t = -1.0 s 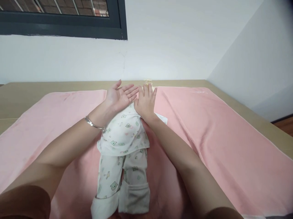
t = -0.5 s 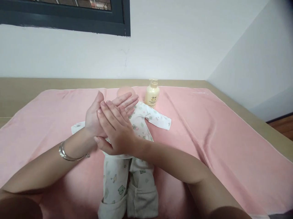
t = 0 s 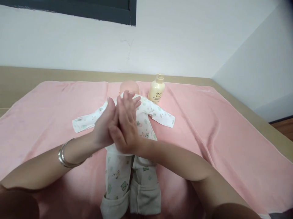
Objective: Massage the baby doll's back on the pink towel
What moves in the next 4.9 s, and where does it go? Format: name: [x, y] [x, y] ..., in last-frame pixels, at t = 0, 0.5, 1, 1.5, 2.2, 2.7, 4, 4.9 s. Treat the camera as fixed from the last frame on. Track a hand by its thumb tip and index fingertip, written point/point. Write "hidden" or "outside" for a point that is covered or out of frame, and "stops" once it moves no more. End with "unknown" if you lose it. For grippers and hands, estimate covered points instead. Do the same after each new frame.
left hand: [118, 105]/[134, 94] [114, 126]/[143, 111] [117, 121]/[139, 108] [120, 101]/[122, 102] [120, 102]/[124, 101] [120, 102]/[125, 102] [120, 103]/[125, 101] [126, 106]/[124, 99]
right hand: [105, 125]/[115, 93] [121, 109]/[129, 82] [112, 109]/[116, 81] [126, 105]/[121, 101] [131, 103]/[123, 101] [133, 102]/[134, 102] [133, 102]/[134, 105] [130, 103]/[133, 103]

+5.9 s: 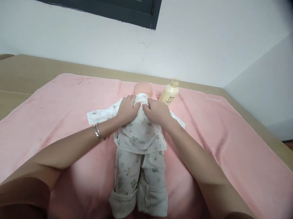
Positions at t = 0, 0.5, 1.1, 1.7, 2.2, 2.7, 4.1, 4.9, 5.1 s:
left hand: [139, 102]/[139, 99] [139, 102]/[139, 99] [139, 102]/[138, 98] [141, 108]/[140, 105] [141, 107]/[138, 108] [140, 105]/[138, 105] [141, 105]/[138, 105] [140, 105]/[140, 99] [140, 105]/[139, 98]
right hand: [144, 105]/[146, 108] [145, 102]/[146, 105] [146, 103]/[146, 105] [145, 103]/[146, 99] [146, 106]/[147, 104] [145, 107]/[148, 108] [146, 106]/[147, 103] [145, 106]/[147, 98] [147, 104]/[146, 96]

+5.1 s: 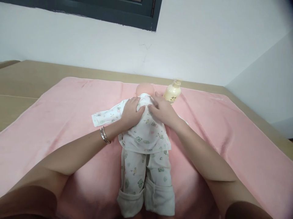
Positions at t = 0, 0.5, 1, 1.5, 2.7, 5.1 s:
left hand: [143, 106]/[142, 99] [140, 104]/[139, 96] [139, 105]/[140, 98] [139, 106]/[141, 98] [150, 79]/[159, 81] [130, 108]/[165, 100]
right hand: [151, 104]/[149, 97] [150, 104]/[146, 92] [147, 107]/[143, 98] [147, 107]/[145, 95] [164, 86]/[171, 77] outside/[137, 146]

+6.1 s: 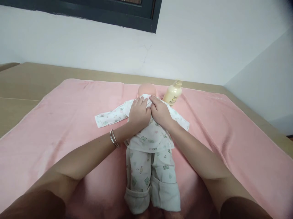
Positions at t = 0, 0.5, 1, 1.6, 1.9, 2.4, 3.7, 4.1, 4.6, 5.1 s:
left hand: [147, 108]/[148, 100] [142, 105]/[146, 98] [141, 106]/[145, 100] [142, 106]/[142, 100] [142, 105]/[143, 104] [143, 103]/[142, 102] [144, 105]/[142, 103] [144, 106]/[144, 109] [146, 106]/[144, 107] [145, 105]/[143, 100]
right hand: [153, 104]/[148, 97] [146, 108]/[144, 98] [146, 111]/[141, 103] [146, 105]/[150, 101] [148, 106]/[148, 102] [149, 106]/[149, 104] [149, 104]/[150, 102] [149, 107]/[153, 105] [151, 105]/[150, 103] [150, 106]/[151, 98]

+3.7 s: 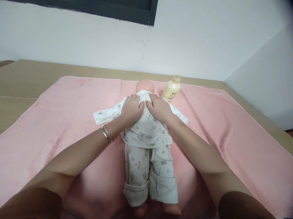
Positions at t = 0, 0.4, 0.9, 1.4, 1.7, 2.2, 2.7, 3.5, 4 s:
left hand: [142, 101]/[140, 99] [142, 103]/[142, 106] [144, 103]/[142, 104] [143, 102]/[141, 97] [143, 101]/[140, 96] [142, 103]/[142, 99] [143, 102]/[142, 100] [142, 101]/[141, 97] [142, 101]/[141, 97]

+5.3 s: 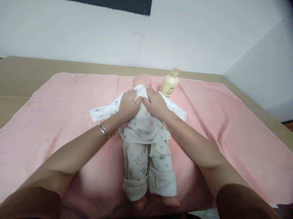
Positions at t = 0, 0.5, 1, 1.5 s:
left hand: [139, 96]/[138, 92] [140, 96]/[140, 96] [140, 97]/[138, 101] [139, 97]/[140, 94]
right hand: [144, 97]/[145, 89] [145, 98]/[146, 100] [146, 98]/[149, 101] [145, 97]/[148, 95]

